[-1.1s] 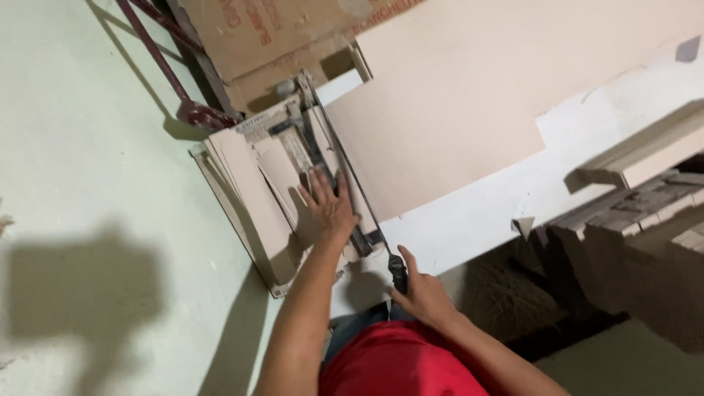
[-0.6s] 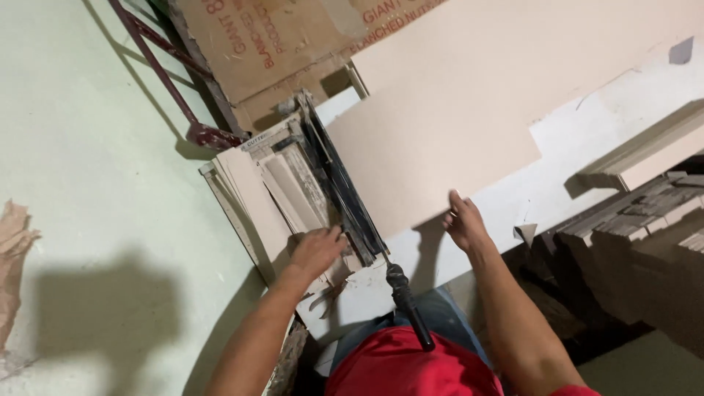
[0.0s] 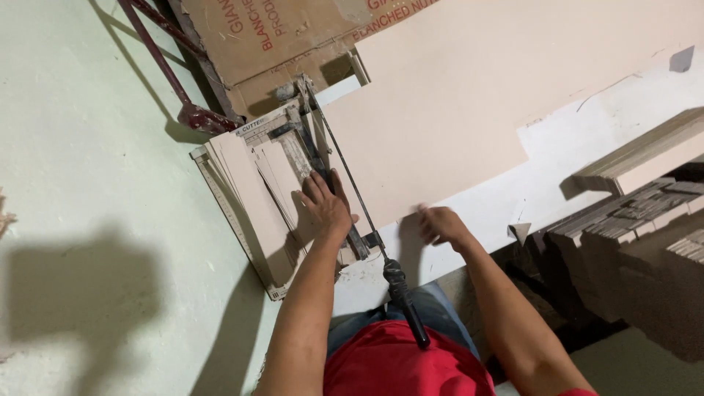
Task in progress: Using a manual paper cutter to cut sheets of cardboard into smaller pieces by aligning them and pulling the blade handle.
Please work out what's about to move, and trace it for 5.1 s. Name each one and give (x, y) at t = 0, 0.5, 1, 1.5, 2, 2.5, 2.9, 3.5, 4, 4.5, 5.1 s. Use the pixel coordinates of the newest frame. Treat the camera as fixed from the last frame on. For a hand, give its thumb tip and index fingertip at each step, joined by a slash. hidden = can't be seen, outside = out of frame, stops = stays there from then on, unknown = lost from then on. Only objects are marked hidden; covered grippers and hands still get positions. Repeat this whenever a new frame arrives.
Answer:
large beige cardboard sheet: (416, 141) (416, 141) (416, 141) (414, 146) (407, 141) (407, 141) (415, 146) (401, 148) (401, 148) (401, 148) (393, 154)
paper cutter blade arm with black handle: (398, 288) (393, 264) (397, 288) (397, 288) (390, 282) (397, 281) (399, 285) (399, 285) (392, 264) (399, 284) (399, 284)
narrow cardboard strip: hidden (335, 162) (325, 195) (285, 183) (285, 183) (285, 183) hidden hidden hidden hidden hidden
narrow cardboard strip: hidden hidden hidden hidden hidden (341, 171) (292, 192) (282, 182) stops
narrow cardboard strip: hidden hidden hidden hidden hidden hidden hidden hidden (335, 169) (317, 183) (272, 201)
left hand: (356, 220)/(330, 176) (357, 219)/(332, 174) (353, 241)/(353, 244) (352, 215)/(335, 184) (356, 219)/(327, 178) (359, 217)/(361, 191) (335, 243)/(331, 236) (359, 221)/(328, 181) (359, 219)/(334, 173) (351, 242)/(350, 245) (361, 221)/(336, 179)
right hand: (423, 202)/(416, 217) (397, 282)/(394, 246) (434, 194)/(454, 196) (426, 206)/(424, 205) (370, 302)/(388, 245) (385, 286)/(395, 250) (441, 189)/(446, 199) (413, 209)/(412, 221) (396, 278)/(394, 243) (433, 196)/(445, 202) (413, 206)/(412, 214)

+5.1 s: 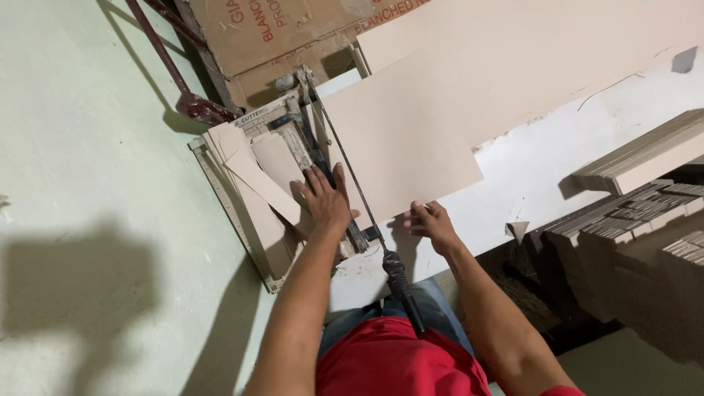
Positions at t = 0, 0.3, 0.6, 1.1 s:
paper cutter blade arm with black handle: (397, 279) (399, 278) (389, 258) (399, 278)
narrow cardboard strip: hidden hidden (332, 155) (334, 181)
left hand: (359, 213)/(335, 171) (358, 215)/(332, 172) (359, 215)/(335, 167) (365, 231)/(364, 237)
right hand: (413, 200)/(411, 208) (387, 273)/(395, 228) (394, 275)/(393, 241) (396, 274)/(398, 245)

